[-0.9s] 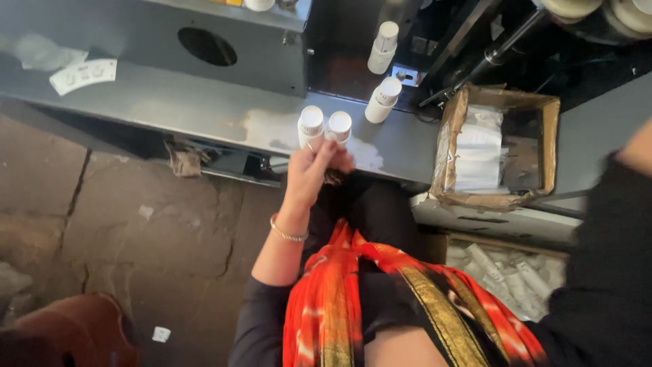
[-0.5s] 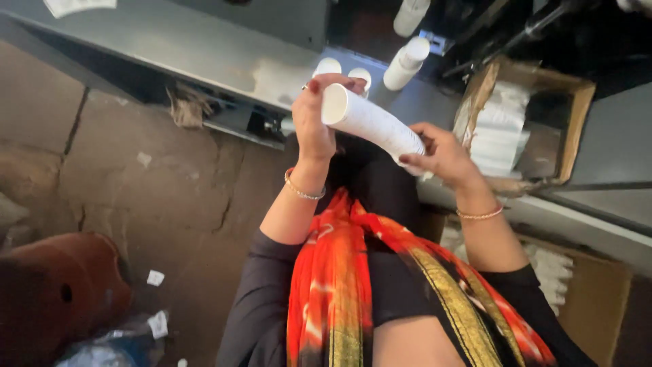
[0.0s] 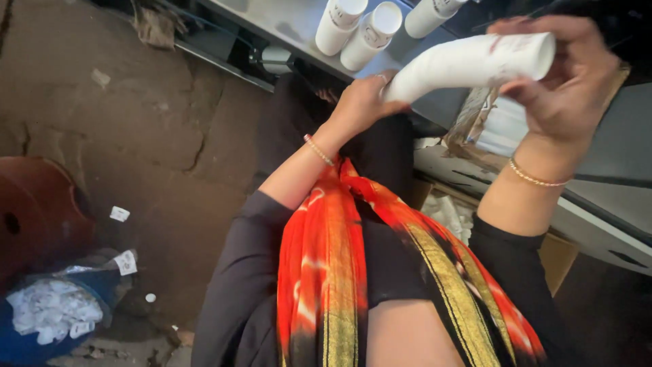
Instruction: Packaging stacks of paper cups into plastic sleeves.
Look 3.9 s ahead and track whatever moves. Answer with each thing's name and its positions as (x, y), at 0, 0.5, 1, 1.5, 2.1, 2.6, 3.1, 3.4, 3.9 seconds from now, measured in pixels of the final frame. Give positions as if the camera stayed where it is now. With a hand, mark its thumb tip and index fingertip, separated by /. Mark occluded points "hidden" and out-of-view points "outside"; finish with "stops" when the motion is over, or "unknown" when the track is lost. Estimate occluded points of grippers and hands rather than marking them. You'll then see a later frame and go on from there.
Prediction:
long stack of white paper cups: (467, 61) (449, 65) (452, 49) (517, 16) (461, 67) (435, 57) (438, 55) (453, 47) (407, 55)
left hand: (406, 107)/(398, 76) (387, 90)/(384, 76) (401, 75)/(391, 91) (416, 73)/(404, 89) (423, 101)/(412, 65) (386, 89)/(374, 69) (394, 77)/(386, 87) (396, 75)/(389, 86) (374, 127)/(363, 133)
right hand: (498, 86)/(524, 30) (425, 90)/(454, 41) (420, 74)/(455, 25) (482, 48)/(534, 7) (436, 89)/(461, 58) (413, 79)/(445, 35) (415, 81)/(442, 39) (424, 69)/(461, 26) (449, 48)/(463, 21)

